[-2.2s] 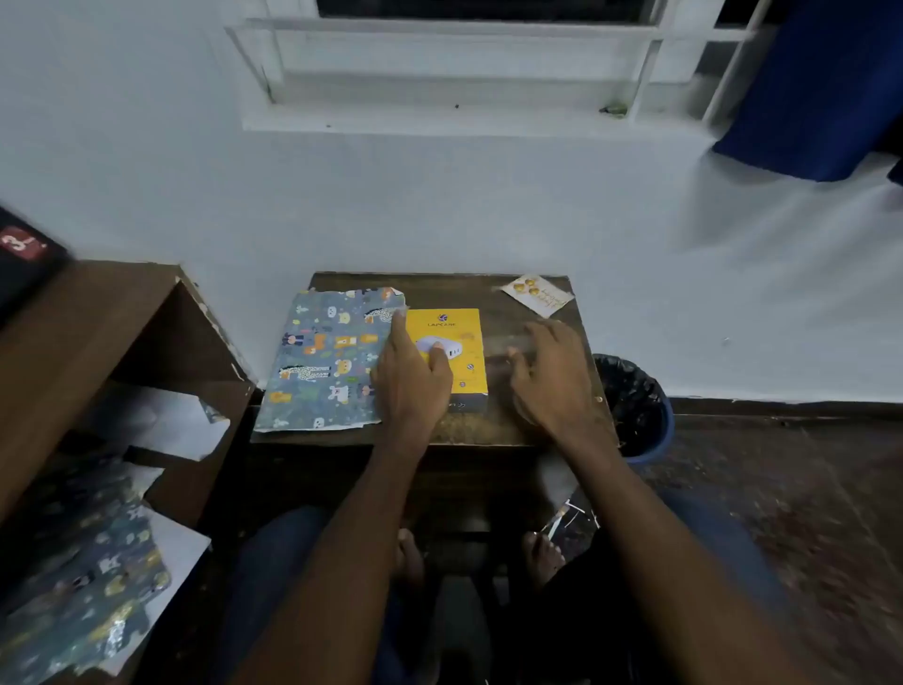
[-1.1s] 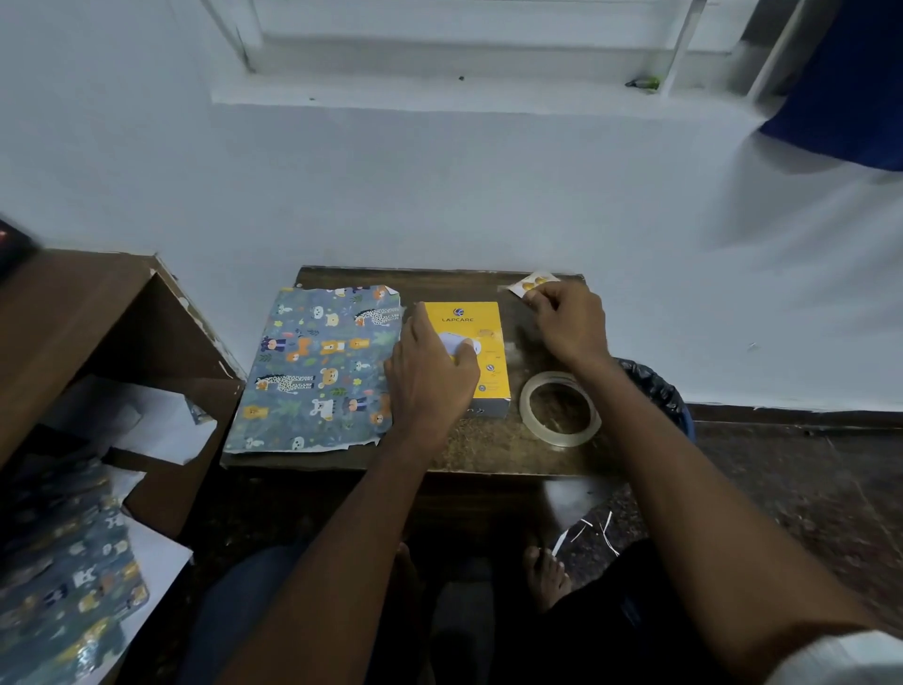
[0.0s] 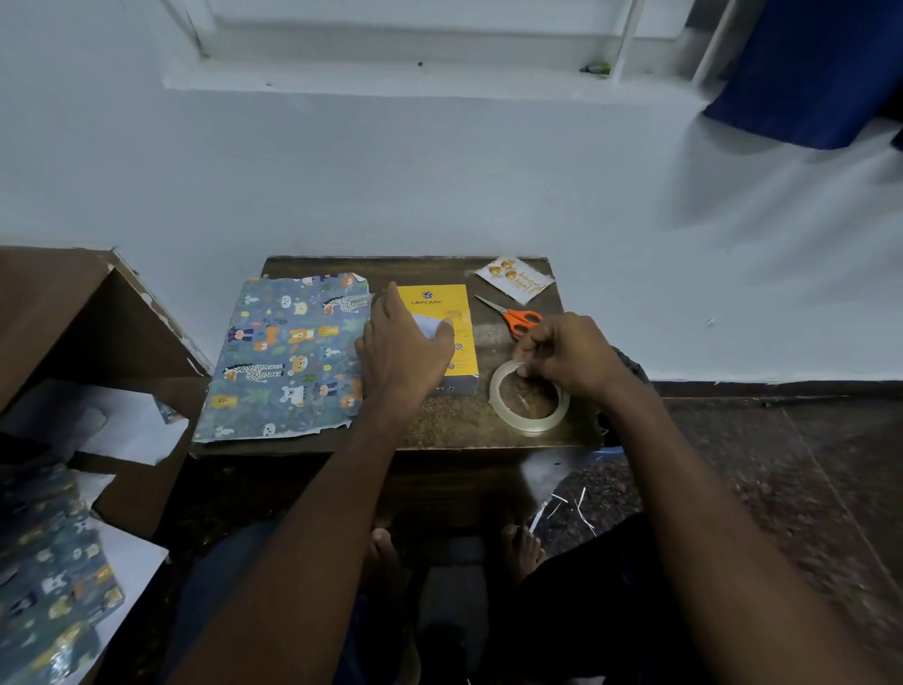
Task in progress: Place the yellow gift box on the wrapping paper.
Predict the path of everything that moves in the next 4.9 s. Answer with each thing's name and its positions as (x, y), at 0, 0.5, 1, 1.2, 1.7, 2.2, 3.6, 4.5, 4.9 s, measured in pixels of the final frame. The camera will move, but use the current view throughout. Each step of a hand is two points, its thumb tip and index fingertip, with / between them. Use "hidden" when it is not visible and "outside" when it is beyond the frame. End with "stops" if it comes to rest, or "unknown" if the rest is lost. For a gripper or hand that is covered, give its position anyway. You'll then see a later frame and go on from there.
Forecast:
yellow gift box: (435, 335) (430, 334) (509, 303) (518, 314) (525, 315) stops
blue patterned wrapping paper with white back: (288, 359) (288, 359) (288, 359) (288, 359) (288, 359) (287, 352) (284, 352) (340, 368) (378, 356)
left hand: (445, 318)/(387, 282) (442, 314)/(381, 288) (482, 314)/(497, 281) (488, 332)/(506, 287) (418, 310)/(425, 281) (318, 361)/(315, 328) (372, 349)/(326, 327) (370, 327)/(356, 345) (395, 324)/(385, 329)
right hand: (522, 376)/(518, 365) (455, 305)/(452, 303) (544, 281)/(537, 270) (536, 295)/(537, 302) (436, 305)/(431, 283) (351, 335)/(358, 310) (336, 322)/(337, 313) (376, 300)/(385, 272) (390, 315)/(391, 289)

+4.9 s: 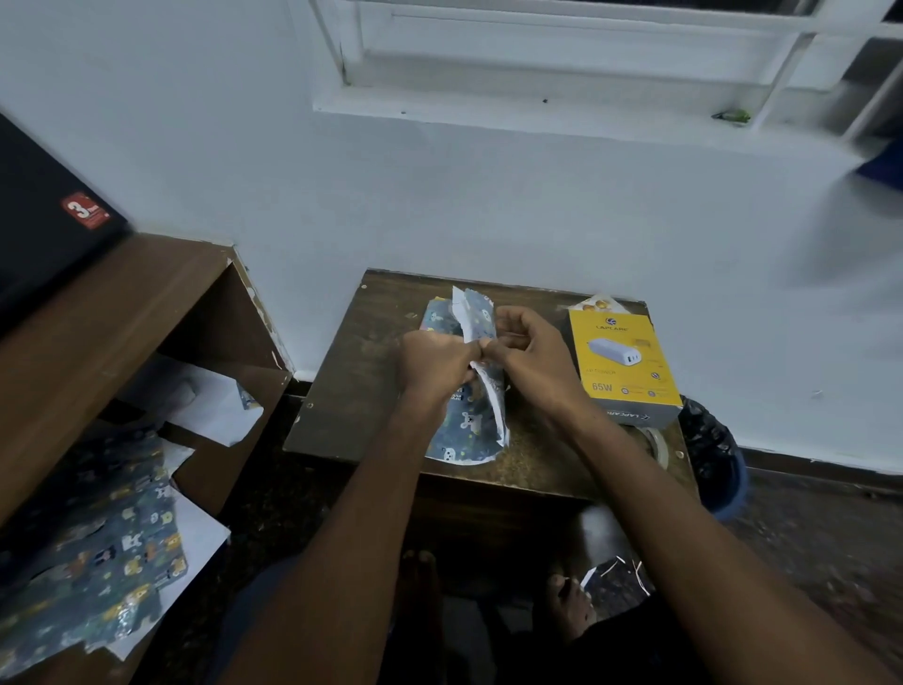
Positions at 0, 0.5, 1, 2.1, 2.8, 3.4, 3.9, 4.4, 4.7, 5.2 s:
blue patterned wrapping paper with white back: (467, 381) (476, 375) (462, 383) (426, 387) (420, 385) (423, 382) (449, 372) stops
left hand: (489, 352)/(478, 356) (470, 332)/(468, 356) (414, 323)/(422, 340) (432, 361)/(427, 326) (462, 369)/(442, 327) (465, 367)/(444, 322) (467, 364)/(446, 323) (459, 359)/(439, 320) (465, 360)/(468, 322) (609, 367)/(590, 326)
right hand: (486, 342)/(490, 317) (500, 348)/(506, 310) (464, 364)/(492, 308) (469, 363)/(488, 332) (508, 346)/(523, 310) (539, 319)/(537, 271) (557, 321)/(554, 259) (469, 376)/(485, 359) (476, 367)/(485, 347) (633, 335)/(661, 311)

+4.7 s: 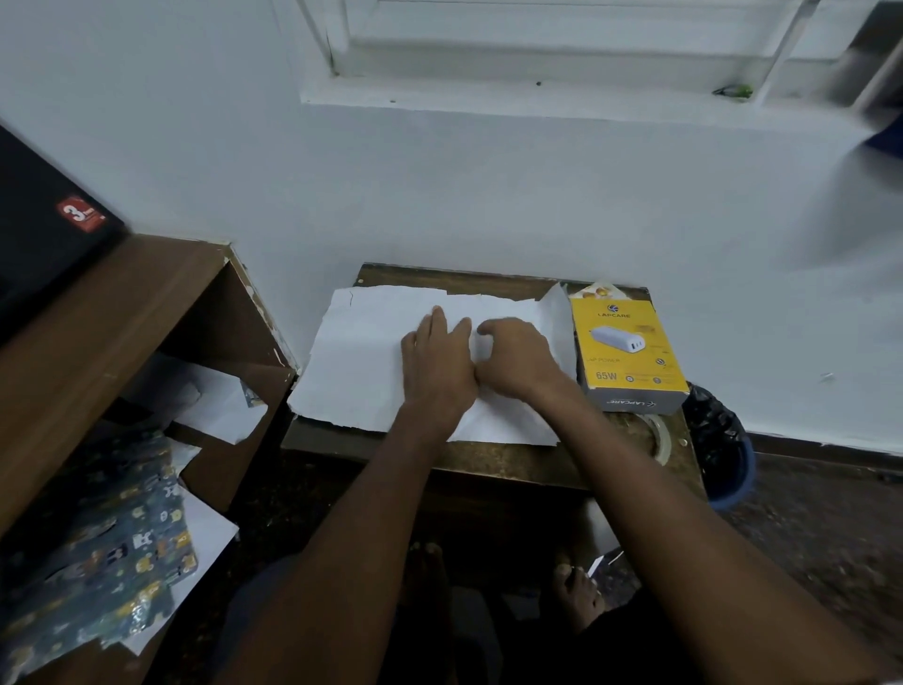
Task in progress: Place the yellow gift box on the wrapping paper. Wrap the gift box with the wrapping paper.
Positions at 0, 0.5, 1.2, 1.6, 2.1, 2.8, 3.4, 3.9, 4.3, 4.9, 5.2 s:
yellow gift box: (626, 349) (633, 351) (623, 350) (616, 339) (498, 321) (470, 339) (459, 301) (473, 321) (452, 330) (442, 339) (430, 342)
left hand: (464, 352)/(466, 314) (609, 356)/(589, 314) (610, 356)/(580, 313) (586, 313)/(547, 290) (439, 268)/(486, 295) (438, 361)/(423, 307) (454, 290)/(474, 287) (430, 291)/(456, 303) (441, 309)/(437, 305) (423, 323)/(415, 306) (380, 311)/(351, 296)
right hand: (474, 359)/(484, 339) (634, 322)/(663, 297) (625, 331)/(638, 331) (628, 299)/(641, 303) (529, 283)/(521, 294) (511, 302)/(506, 292) (488, 308)/(484, 279) (468, 331)/(513, 284) (447, 346)/(484, 297) (424, 362)/(472, 301) (419, 364)/(459, 303)

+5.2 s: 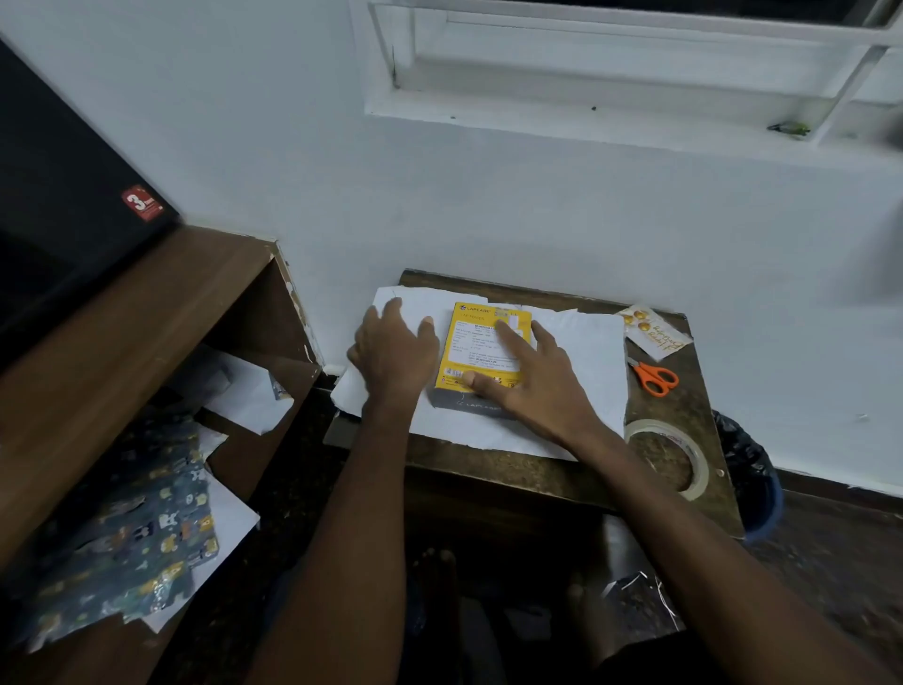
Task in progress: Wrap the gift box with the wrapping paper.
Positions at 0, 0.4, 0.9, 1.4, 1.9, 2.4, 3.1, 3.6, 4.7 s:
yellow gift box: (483, 353) (483, 353) (501, 350) (518, 362) (518, 363) (520, 366) (527, 360) (527, 359) hidden
blue patterned wrapping paper with white back: (480, 374) (480, 373) (522, 378) (530, 375) (521, 377) (518, 379) (543, 381) (545, 380) (524, 376)
left hand: (425, 318)/(397, 301) (390, 343)/(391, 321) (471, 342)/(489, 305) (518, 355)/(511, 327) (496, 356)/(484, 310) (496, 344)/(473, 303) (546, 362)/(495, 303) (543, 361)/(494, 303) (535, 293)/(527, 318)
right hand: (465, 374)/(504, 316) (463, 375)/(495, 320) (468, 374)/(495, 324) (505, 381)/(500, 329) (502, 353)/(523, 351) (522, 356)/(554, 309) (611, 363)/(619, 358) (594, 349)/(616, 352) (537, 328)/(546, 317)

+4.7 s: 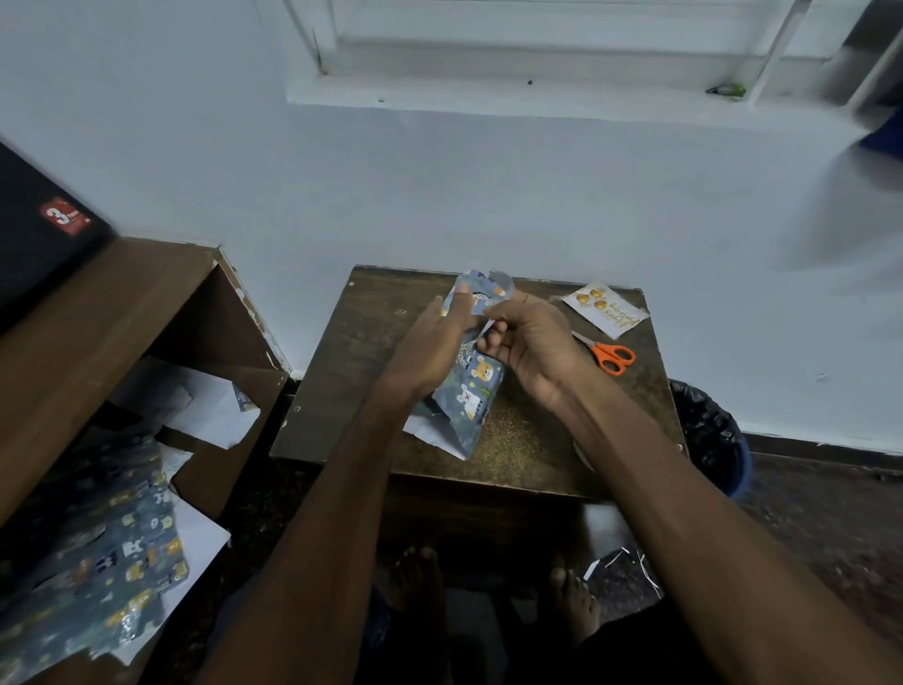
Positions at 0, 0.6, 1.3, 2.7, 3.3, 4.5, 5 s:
blue patterned wrapping paper with white back: (468, 367) (468, 366) (461, 365) (485, 384) (490, 388) stops
left hand: (473, 280)/(476, 306) (450, 321)/(450, 328) (441, 338)/(430, 308) (493, 354)/(451, 300) (473, 346)/(447, 298) (474, 344)/(442, 295) (421, 283)/(415, 300)
right hand: (483, 316)/(492, 304) (489, 307)/(485, 307) (468, 349)/(475, 316) (479, 397)/(517, 288) (433, 405)/(510, 287) (451, 415)/(519, 307) (452, 416)/(514, 310)

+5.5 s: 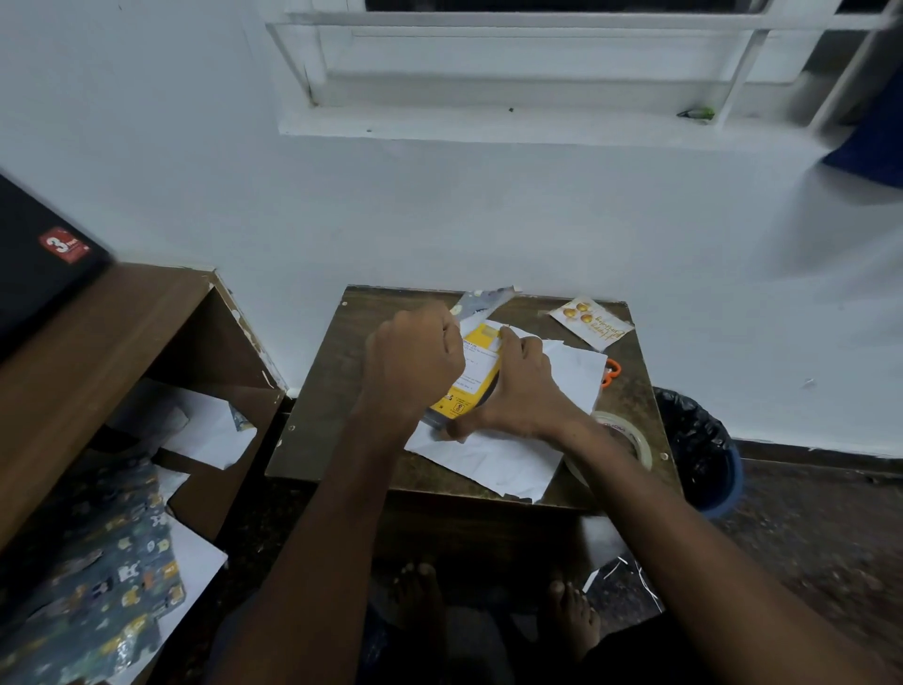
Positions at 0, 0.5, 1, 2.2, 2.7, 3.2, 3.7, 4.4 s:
blue patterned wrapping paper with white back: (491, 404) (488, 402) (484, 401) (465, 379) (457, 384) stops
left hand: (443, 325)/(446, 331) (471, 354)/(455, 373) (470, 369)/(476, 355) (489, 392)/(473, 353) (482, 344)/(476, 368) (470, 313)/(459, 366) (427, 365)/(449, 328) (446, 362)/(455, 346)
right hand: (444, 430)/(504, 328) (451, 429)/(487, 333) (505, 393)/(526, 361) (536, 407)/(524, 407) (490, 368)/(471, 358) (450, 376)/(435, 376) (445, 375)/(485, 319) (438, 382)/(475, 341)

